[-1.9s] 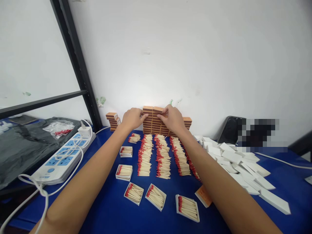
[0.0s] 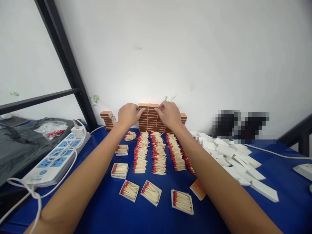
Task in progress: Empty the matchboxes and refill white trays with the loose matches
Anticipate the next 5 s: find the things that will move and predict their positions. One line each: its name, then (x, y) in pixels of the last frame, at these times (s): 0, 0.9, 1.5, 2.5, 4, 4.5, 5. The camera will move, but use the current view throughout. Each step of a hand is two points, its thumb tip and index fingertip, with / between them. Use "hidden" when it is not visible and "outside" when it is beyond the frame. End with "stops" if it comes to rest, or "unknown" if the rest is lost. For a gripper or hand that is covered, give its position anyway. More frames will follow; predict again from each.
orange matchbox sleeve: (198, 189) (204, 189) (166, 112) (164, 112) stops
white matchbox tray: (183, 201) (183, 201) (183, 201) (183, 201) (185, 173) (184, 170) (183, 170)
left hand: (144, 108)/(138, 113) (136, 99)/(130, 106) (143, 107)/(136, 110) (141, 107)/(134, 112) (148, 136)/(141, 136) (145, 135)/(142, 132) (145, 135)/(142, 132)
right hand: (156, 109)/(158, 110) (210, 200)/(201, 186) (165, 114)/(166, 111) (167, 130)/(170, 129) (190, 179)/(182, 174) (186, 167)/(183, 164) (189, 177)/(182, 169)

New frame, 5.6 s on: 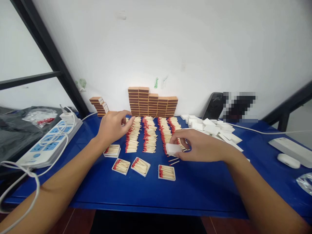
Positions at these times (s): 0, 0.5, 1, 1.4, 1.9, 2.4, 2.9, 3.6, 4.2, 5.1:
white matchbox tray: (174, 149) (174, 159) (189, 130) (190, 133) stops
white matchbox tray: (167, 172) (167, 172) (167, 172) (167, 172) (167, 172) (167, 172) (167, 172) (167, 172) (167, 170) (167, 149)
right hand: (180, 156)/(173, 150) (180, 164)/(174, 159) (189, 133)/(191, 129) (196, 127)/(198, 124) (170, 155)/(170, 145) (167, 148)/(170, 143) (168, 145)/(171, 142) (171, 138)/(170, 141) (167, 183)/(166, 167) (167, 147)/(167, 144)

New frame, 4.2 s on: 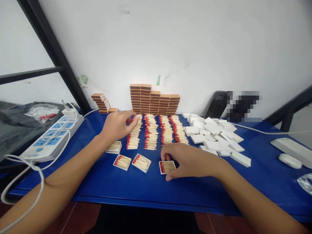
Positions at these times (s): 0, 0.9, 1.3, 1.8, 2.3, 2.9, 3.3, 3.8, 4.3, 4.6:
white matchbox tray: (168, 167) (168, 146) (168, 147) (169, 145) (208, 129) hidden hidden hidden hidden hidden
white matchbox tray: (141, 162) (141, 162) (141, 162) (141, 162) (141, 162) (141, 162) (141, 162) (141, 162) (189, 151) (189, 154)
right hand: (167, 180)/(167, 164) (168, 144)/(168, 141) (170, 153)/(167, 145) (169, 151)/(171, 143) (200, 131)/(206, 128) (170, 155)/(171, 152) (167, 149)/(171, 148) (140, 174)/(145, 156) (186, 156)/(184, 147) (192, 160)/(188, 153)

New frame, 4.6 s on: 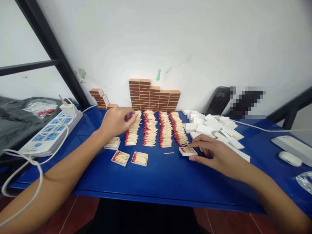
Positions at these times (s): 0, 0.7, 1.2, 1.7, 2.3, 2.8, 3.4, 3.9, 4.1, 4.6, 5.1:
white matchbox tray: (188, 151) (186, 145) (193, 136) (201, 130) stops
white matchbox tray: hidden hidden hidden hidden hidden (112, 127) (112, 127) (110, 131) (113, 122) (118, 123) (118, 121)
left hand: (137, 115)/(134, 116) (135, 113)/(133, 115) (134, 112)/(131, 114) (133, 112)/(132, 113) (132, 111)/(130, 113) (122, 104)/(121, 105) (113, 133)/(115, 123) (110, 138)/(114, 133) (114, 129)/(117, 124) (116, 127)/(119, 122) (114, 125)/(119, 122)
right hand: (190, 156)/(186, 150) (187, 147)/(186, 140) (196, 142)/(196, 135) (205, 144)/(204, 139) (185, 149)/(188, 148) (166, 147)/(169, 148) (141, 152)/(145, 150) (148, 146)/(151, 149) (148, 145)/(151, 148) (151, 143)/(153, 147) (151, 143)/(153, 147)

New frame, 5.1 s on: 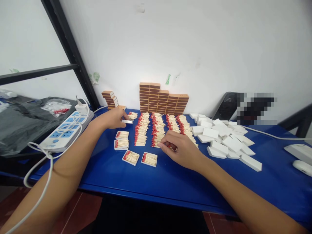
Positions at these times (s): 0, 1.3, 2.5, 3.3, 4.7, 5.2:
white matchbox tray: (127, 122) (130, 119) (130, 118) (127, 117) (208, 119) hidden
left hand: (124, 125)/(128, 123) (129, 114)/(130, 113) (130, 121)/(133, 114) (127, 121)/(132, 111) (121, 136)/(124, 133) (121, 136)/(125, 131)
right hand: (161, 144)/(163, 148) (161, 144)/(163, 149) (161, 144)/(164, 149) (161, 144)/(164, 149) (206, 118)/(209, 119) (204, 117)/(207, 120)

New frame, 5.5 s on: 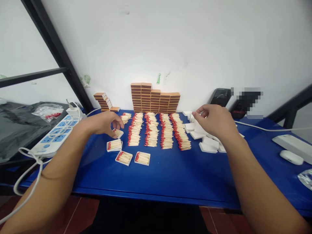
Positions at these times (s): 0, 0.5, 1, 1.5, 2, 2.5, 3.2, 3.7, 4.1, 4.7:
white matchbox tray: (117, 133) (118, 129) (119, 125) (119, 123) (120, 123) (120, 123) (148, 123) (197, 117) hidden hidden
white matchbox tray: (115, 145) (115, 145) (115, 145) (115, 145) (115, 145) (115, 145) (115, 145) (115, 145) (116, 145) (115, 135)
left hand: (117, 137)/(122, 130) (117, 132)/(122, 128) (118, 128)/(125, 123) (119, 119)/(123, 115) (119, 128)/(122, 122) (118, 128)/(124, 120) (145, 127)/(152, 114) (123, 140)/(126, 131) (115, 153)/(117, 143) (117, 139)/(119, 138)
right hand: (194, 114)/(197, 117) (193, 114)/(196, 117) (192, 114)/(195, 118) (192, 115)/(194, 118) (191, 116)/(192, 119) (190, 117)/(191, 119) (158, 127)/(159, 127) (193, 115)/(197, 118) (204, 111)/(206, 114) (199, 112)/(201, 115)

